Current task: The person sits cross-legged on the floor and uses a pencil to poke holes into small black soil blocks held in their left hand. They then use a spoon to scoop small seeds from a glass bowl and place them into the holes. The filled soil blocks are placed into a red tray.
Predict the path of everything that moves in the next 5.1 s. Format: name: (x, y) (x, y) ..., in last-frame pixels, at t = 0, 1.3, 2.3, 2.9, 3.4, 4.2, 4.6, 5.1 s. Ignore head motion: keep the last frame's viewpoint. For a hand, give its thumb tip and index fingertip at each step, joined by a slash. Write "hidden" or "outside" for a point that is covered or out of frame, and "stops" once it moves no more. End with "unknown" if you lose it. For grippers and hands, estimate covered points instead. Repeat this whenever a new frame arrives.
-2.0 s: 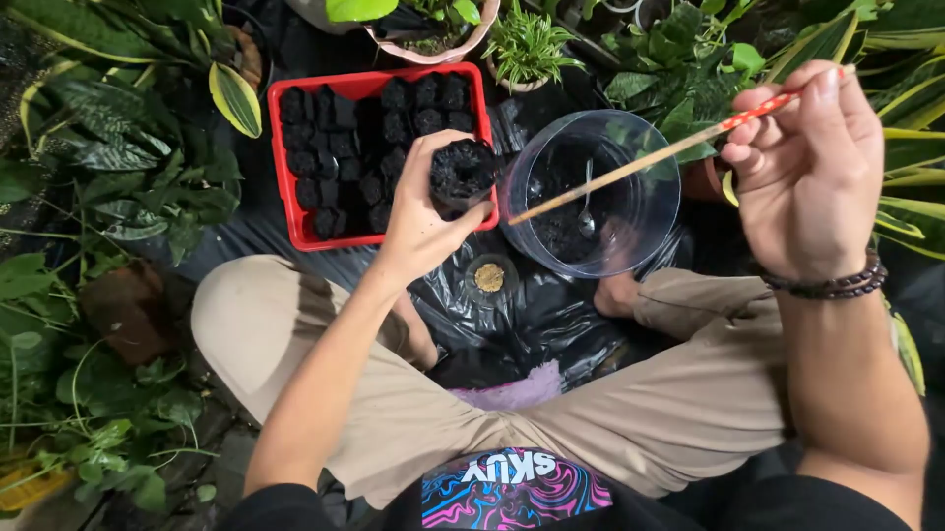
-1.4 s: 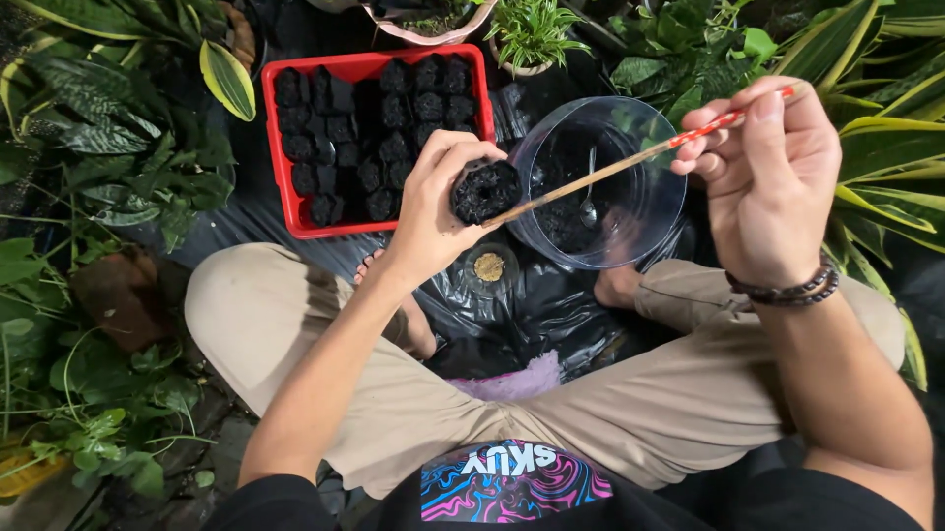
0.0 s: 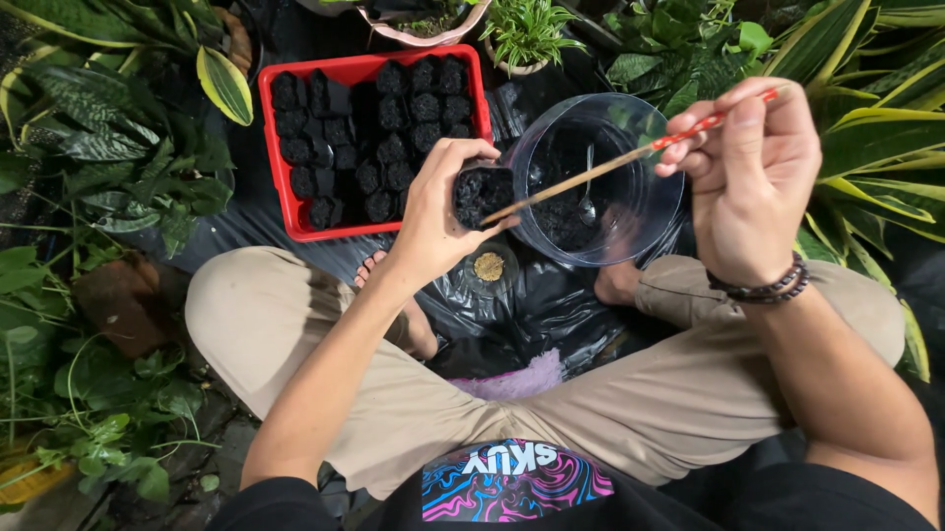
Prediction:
wooden chopstick with red patterned end: (631, 156) (635, 160) (635, 160) (647, 155) (640, 153) (649, 142) (649, 143) (646, 150)
small black soil-filled bag: (483, 196) (485, 199) (491, 203) (492, 202) (494, 197) (499, 210) stops
left hand: (516, 224)/(497, 153) (511, 219)/(498, 160) (522, 238)/(500, 174) (522, 231)/(505, 170) (522, 237)/(508, 166) (526, 239)/(517, 177) stops
right hand: (751, 105)/(733, 103) (756, 104)/(739, 102) (753, 104)/(744, 103) (764, 105)/(756, 100) (759, 104)/(748, 98) (765, 89)/(751, 88) (776, 87)/(759, 85) (759, 93)/(745, 91)

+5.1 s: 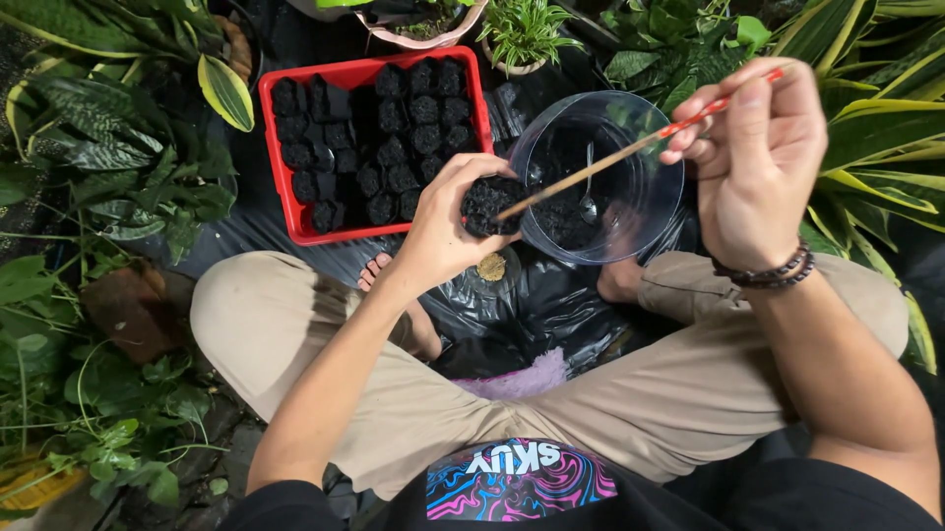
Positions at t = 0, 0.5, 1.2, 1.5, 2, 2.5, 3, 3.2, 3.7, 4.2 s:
wooden chopstick with red patterned end: (641, 145) (645, 149) (637, 148) (628, 147) (635, 143) (641, 139) (630, 145) (631, 145) (650, 134) (686, 114)
left hand: (512, 238)/(510, 170) (493, 237)/(507, 168) (509, 234)/(503, 175) (519, 236)/(509, 162) (517, 242)/(515, 171) (519, 240)/(506, 170) (513, 238)/(508, 179) (530, 246)/(516, 176) (531, 249)/(511, 183) (523, 236)/(506, 177)
right hand: (752, 84)/(739, 83) (759, 82)/(745, 81) (745, 89)/(734, 86) (740, 95)/(727, 90) (754, 84)/(735, 83) (763, 81)/(746, 83) (742, 89)/(724, 88) (747, 89)/(729, 89) (774, 76)/(756, 76) (836, 54)/(814, 49)

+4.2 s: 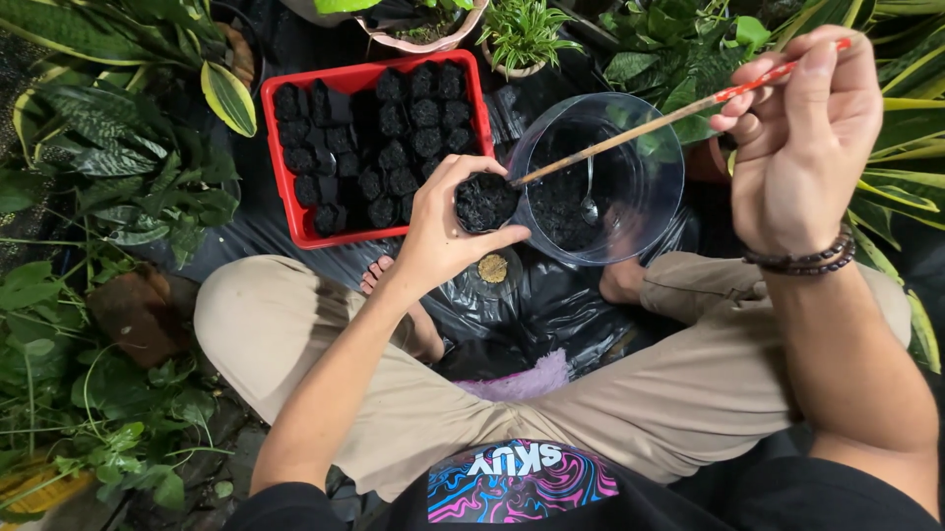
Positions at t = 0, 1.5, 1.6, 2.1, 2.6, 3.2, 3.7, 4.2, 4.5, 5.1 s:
wooden chopstick with red patterned end: (682, 114) (683, 115) (699, 109) (700, 108) (686, 117) (647, 143) (643, 145) (652, 143) (648, 145) (636, 152)
left hand: (521, 236)/(504, 178) (509, 223)/(493, 168) (506, 220)/(488, 164) (512, 229)/(496, 168) (510, 234)/(497, 173) (515, 231)/(504, 174) (516, 233)/(510, 173) (521, 238)/(515, 181) (518, 245)/(516, 177) (514, 254)/(514, 175)
right hand: (829, 52)/(808, 48) (823, 58)/(814, 48) (846, 52)/(835, 45) (835, 47)/(818, 50) (822, 52)/(812, 54) (768, 78)/(761, 73) (754, 77)/(746, 77) (763, 80)/(755, 79) (751, 79)/(745, 73) (743, 85)/(732, 79)

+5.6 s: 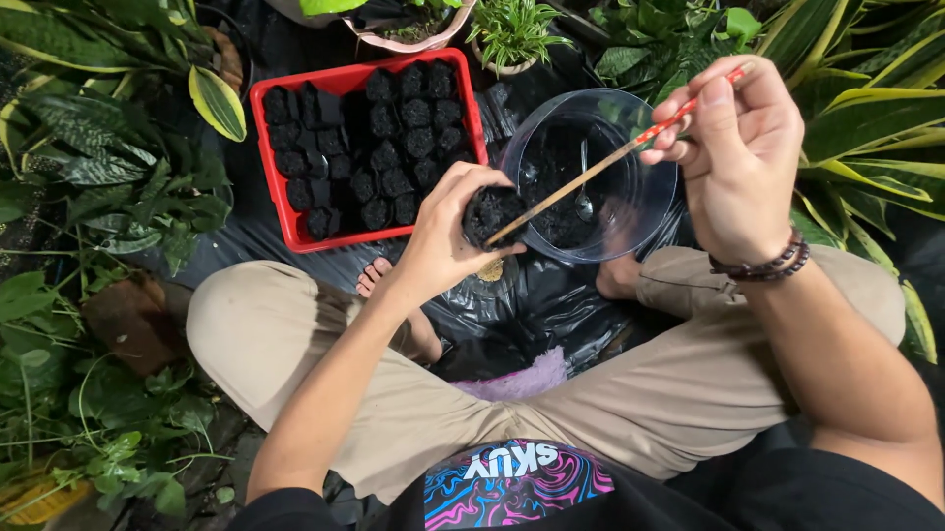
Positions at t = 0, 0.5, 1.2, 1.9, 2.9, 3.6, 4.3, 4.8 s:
wooden chopstick with red patterned end: (619, 155) (645, 141) (626, 148) (616, 151) (610, 146) (615, 132) (650, 113) (642, 129)
left hand: (520, 251)/(508, 185) (519, 244)/(512, 178) (518, 249)/(512, 185) (526, 254)/(508, 184) (513, 234)/(504, 173) (510, 239)/(500, 173) (511, 238)/(498, 169) (514, 241)/(496, 179)
right hand: (717, 84)/(706, 81) (760, 69)/(750, 67) (728, 79)/(719, 78) (729, 83)/(714, 80) (714, 87)/(705, 81) (731, 81)/(718, 76) (771, 61)/(762, 55) (764, 66)/(752, 63)

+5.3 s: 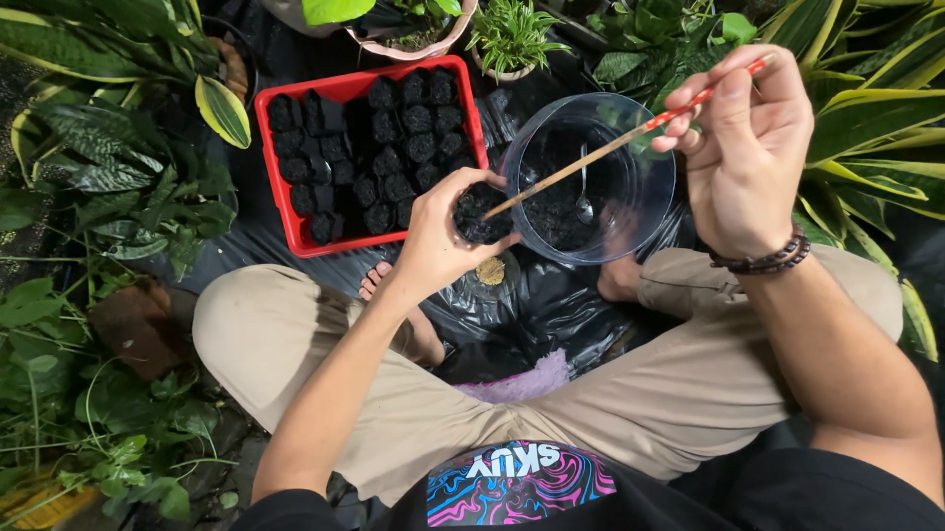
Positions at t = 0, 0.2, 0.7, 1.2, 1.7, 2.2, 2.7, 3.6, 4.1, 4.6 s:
wooden chopstick with red patterned end: (626, 139) (622, 140) (650, 117) (636, 129) (645, 129) (725, 90) (745, 141) (696, 148) stops
small black soil-filled bag: (481, 214) (483, 214) (485, 216) (483, 212) (480, 210) (419, 172) (366, 149) (362, 157) (372, 168) (376, 171)
left hand: (513, 240)/(501, 183) (511, 241)/(503, 185) (504, 238)/(500, 182) (507, 236)/(499, 186) (507, 232)/(497, 183) (442, 192)/(420, 140) (381, 167)/(350, 131) (359, 172)/(349, 147) (368, 187)/(369, 160) (368, 186)/(373, 164)
right hand: (737, 75)/(725, 73) (729, 77)/(718, 75) (769, 54)/(760, 48) (757, 63)/(741, 55) (764, 62)/(747, 52) (870, 38)/(857, 25) (807, 109)/(804, 106) (741, 137)/(743, 127) (729, 140)/(733, 127) (725, 134)/(727, 126)

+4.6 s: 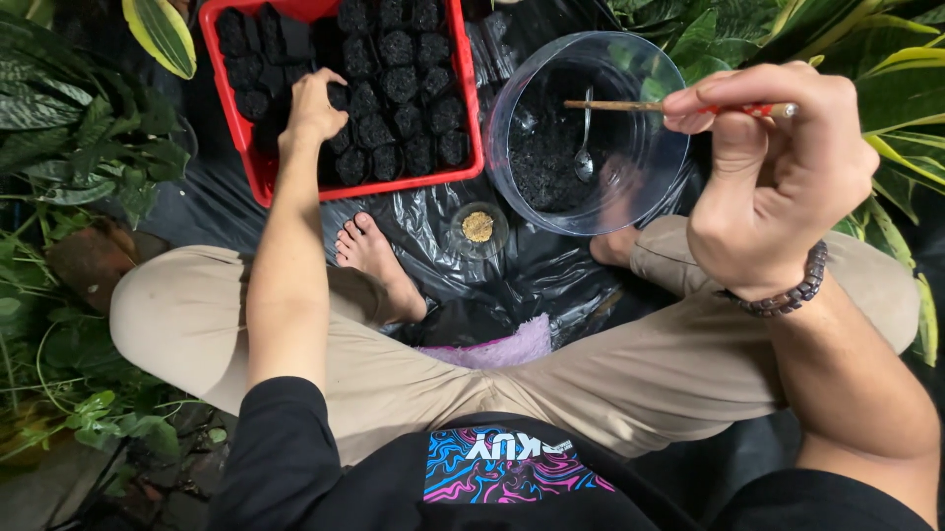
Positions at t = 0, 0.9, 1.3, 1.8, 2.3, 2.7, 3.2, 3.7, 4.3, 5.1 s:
wooden chopstick with red patterned end: (679, 108) (673, 116) (664, 118) (679, 120) (685, 116) (681, 120) (629, 94) hidden hidden hidden
small black soil-filled bag: (270, 31) (270, 31) (270, 31) (270, 31) (257, 35) (282, 33) (402, 12) (537, 149) (497, 145) (441, 115)
left hand: (336, 114)/(342, 87) (306, 84)/(301, 67) (266, 55)/(274, 69) (267, 56)/(281, 68) (270, 66)/(279, 65) (267, 53)/(276, 50) outside (432, 69)/(437, 93) (419, 99)/(424, 58) (430, 183)/(431, 90)
right hand: (729, 94)/(733, 82) (723, 104)/(724, 92) (703, 112)/(706, 106) (720, 123)/(722, 121) (724, 111)/(732, 107) (719, 103)/(702, 98) (617, 105)/(589, 90) (514, 138)/(547, 4) (479, 166)/(490, 58) (634, 46)/(566, 50)

